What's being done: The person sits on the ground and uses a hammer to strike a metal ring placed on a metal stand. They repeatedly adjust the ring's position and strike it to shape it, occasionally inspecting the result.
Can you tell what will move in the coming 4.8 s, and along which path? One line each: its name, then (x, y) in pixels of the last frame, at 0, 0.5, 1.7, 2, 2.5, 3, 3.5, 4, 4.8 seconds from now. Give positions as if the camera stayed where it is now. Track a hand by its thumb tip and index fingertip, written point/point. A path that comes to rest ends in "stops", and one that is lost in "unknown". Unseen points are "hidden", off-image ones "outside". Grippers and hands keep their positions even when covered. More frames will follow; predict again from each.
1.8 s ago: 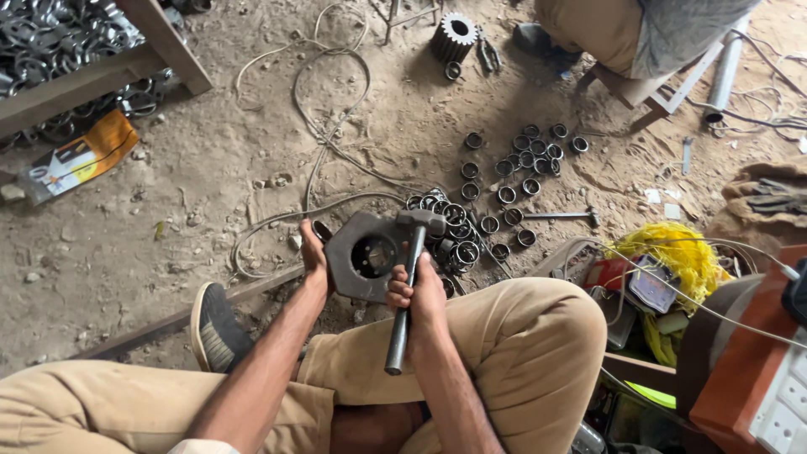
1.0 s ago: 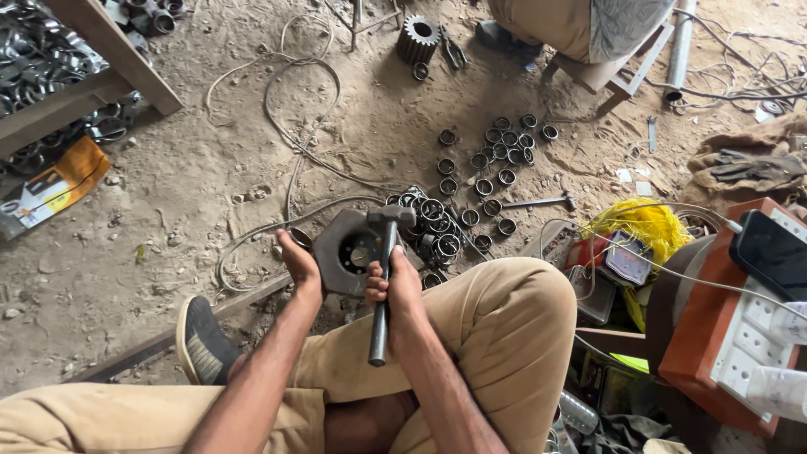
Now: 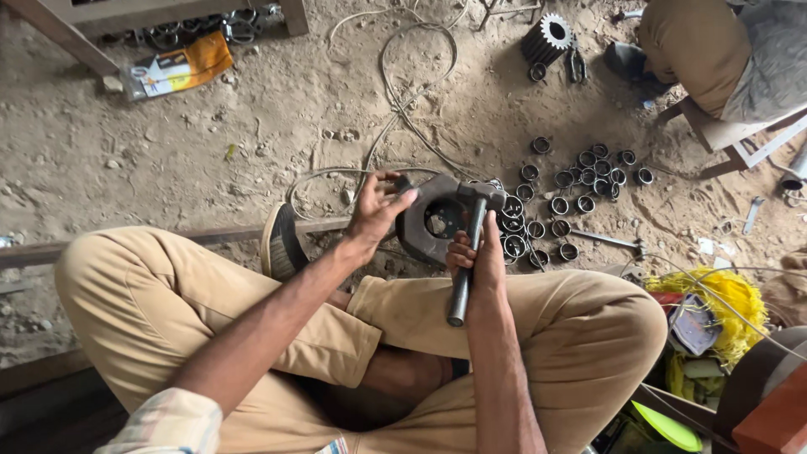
ball-peen hammer with metal handle: (472, 242) (471, 227) (481, 234) (486, 231) (485, 233) (465, 240) (469, 239) (469, 239) (476, 238)
wide dark metal ring: (401, 188) (424, 194) (426, 183) (431, 193) (431, 194) (432, 196) (433, 196) (431, 198) (435, 181)
left hand: (416, 198)/(401, 176) (439, 209)/(413, 161) (445, 201)/(425, 165) (451, 215)/(430, 155) (447, 212)/(421, 157) (448, 211)/(429, 180) (455, 209)/(428, 182) (456, 209)/(429, 183) (456, 200)/(433, 157)
right hand: (495, 214)/(468, 218) (479, 220)/(474, 198) (486, 216)/(475, 203) (496, 217)/(487, 197) (488, 222)/(484, 202) (465, 226)/(461, 207) (470, 224)/(467, 203) (468, 222)/(462, 208) (480, 215)/(463, 216)

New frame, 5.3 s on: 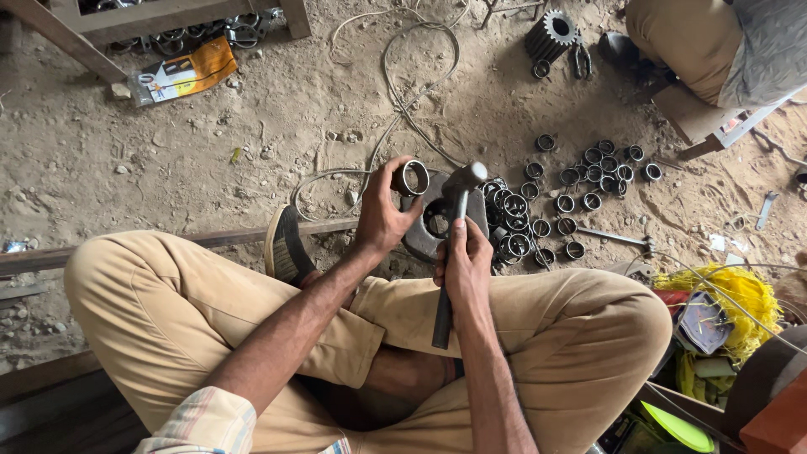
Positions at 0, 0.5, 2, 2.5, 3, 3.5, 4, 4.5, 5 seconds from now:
wide dark metal ring: (411, 178) (420, 195) (412, 176) (421, 185) (419, 190) (415, 179) (420, 186) (424, 188) (418, 187)
left hand: (424, 197)/(406, 157) (432, 210)/(414, 176) (390, 176)/(420, 158) (434, 200)/(418, 164) (435, 208)/(417, 167) (428, 196)/(410, 155) (430, 204)/(416, 161) (431, 209)/(421, 173) (428, 206)/(416, 171)
right hand: (458, 219)/(441, 226) (454, 222)/(449, 200) (462, 217)/(445, 235) (459, 218)/(447, 211) (443, 216)/(435, 208) (468, 214)/(449, 230) (457, 217)/(443, 216) (453, 213)/(434, 213) (443, 216)/(431, 213)

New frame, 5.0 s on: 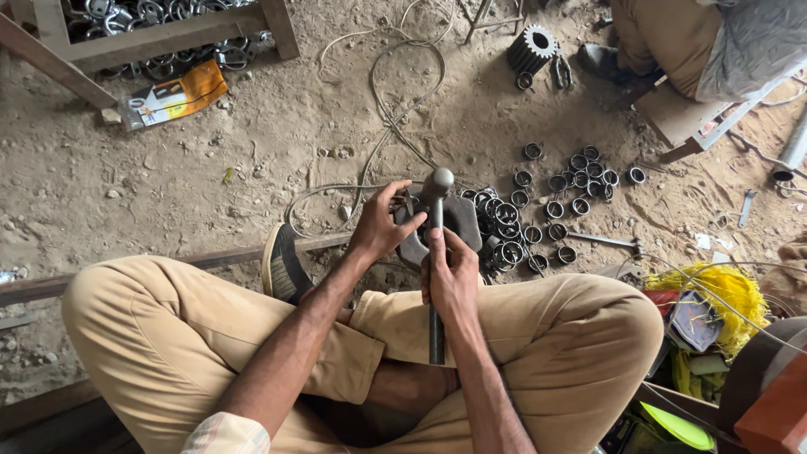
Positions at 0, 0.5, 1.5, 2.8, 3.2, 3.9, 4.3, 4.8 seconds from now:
wide dark metal ring: (410, 202) (410, 203) (412, 201) (399, 179) (398, 185) (417, 199) stops
left hand: (421, 219)/(407, 186) (424, 220)/(402, 182) (423, 213)/(403, 188) (400, 186)/(392, 159) (397, 187)/(393, 170) (427, 217)/(414, 186) stops

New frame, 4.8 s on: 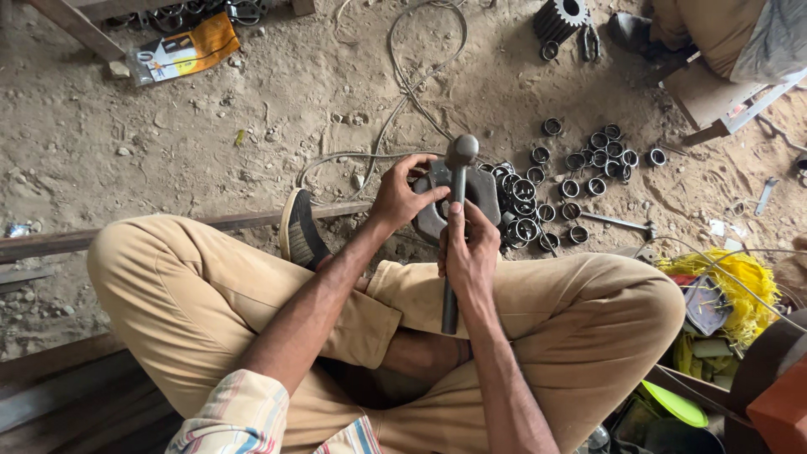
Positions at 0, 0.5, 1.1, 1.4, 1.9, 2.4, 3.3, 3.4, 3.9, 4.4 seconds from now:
ball-peen hammer with metal handle: (455, 219) (475, 221) (470, 220) (468, 219) (455, 218) (468, 233) (453, 250) stops
wide dark metal ring: (436, 174) (441, 156) (435, 160) (436, 167) (437, 175) (402, 153) (405, 150) (401, 148) (391, 149) (375, 151)
left hand: (447, 192)/(436, 160) (452, 180)/(436, 138) (447, 178)/(435, 136) (444, 185)/(431, 151) (441, 192)/(433, 159) (381, 148)/(418, 146) (391, 149)/(408, 149) (386, 146)/(402, 145) (380, 148)/(397, 140) (359, 139)/(380, 145)
right hand: (456, 205)/(444, 202) (485, 202)/(467, 199) (474, 198)/(459, 205) (469, 199)/(456, 202) (455, 199)/(441, 202) (462, 213)/(449, 211) (490, 365)/(473, 336) (466, 413)/(466, 394) outside outside

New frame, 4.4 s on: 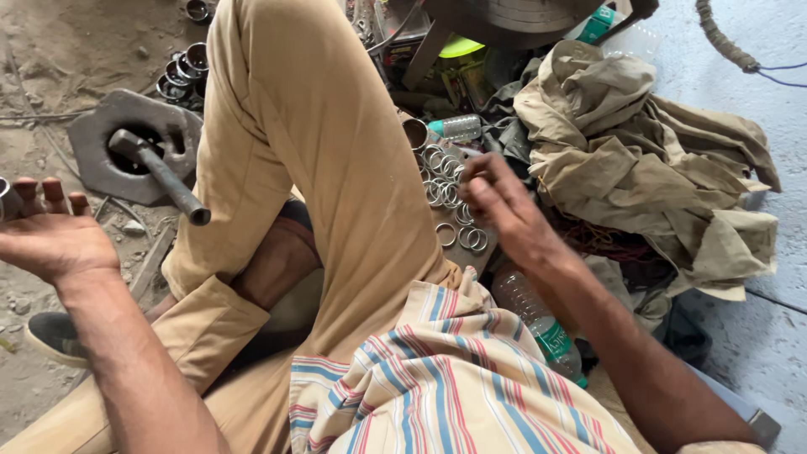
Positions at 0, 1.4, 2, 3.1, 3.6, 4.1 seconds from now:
wide dark metal ring: (6, 199) (104, 181) (134, 180) (139, 208) (141, 204) (133, 196)
small thin shiny ring: hidden (91, 130) (110, 151) (130, 215) (132, 212) (125, 208)
thin white marking stick: (470, 153) hidden hidden (47, 168) (58, 180) (63, 177)
left hand: outside/(1, 190) (93, 205)/(83, 175) (130, 187)/(114, 167) (132, 213)/(123, 204) (142, 212)/(130, 201) (123, 204)/(123, 196)
right hand: (466, 187)/(460, 181) (93, 111)/(92, 109) (117, 162)/(119, 152) (80, 174)/(48, 167) (92, 178)/(63, 173) (88, 171)/(71, 167)

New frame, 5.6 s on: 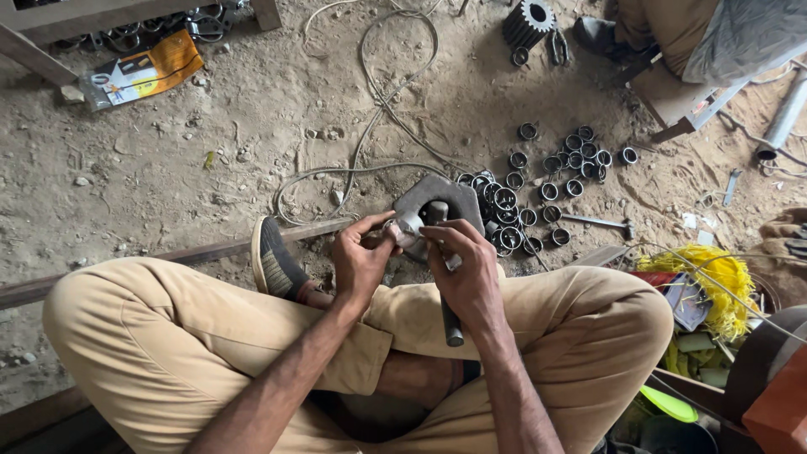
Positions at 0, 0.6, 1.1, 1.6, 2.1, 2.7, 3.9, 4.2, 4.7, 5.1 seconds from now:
right hand: (427, 246)/(422, 230) (421, 248)/(419, 232) (421, 252)/(416, 237) (420, 256)/(417, 238) (418, 258)/(420, 241) (419, 258)/(416, 243) (416, 257)/(421, 242) (416, 257)/(420, 242) (429, 243)/(430, 227) (430, 242)/(431, 229)

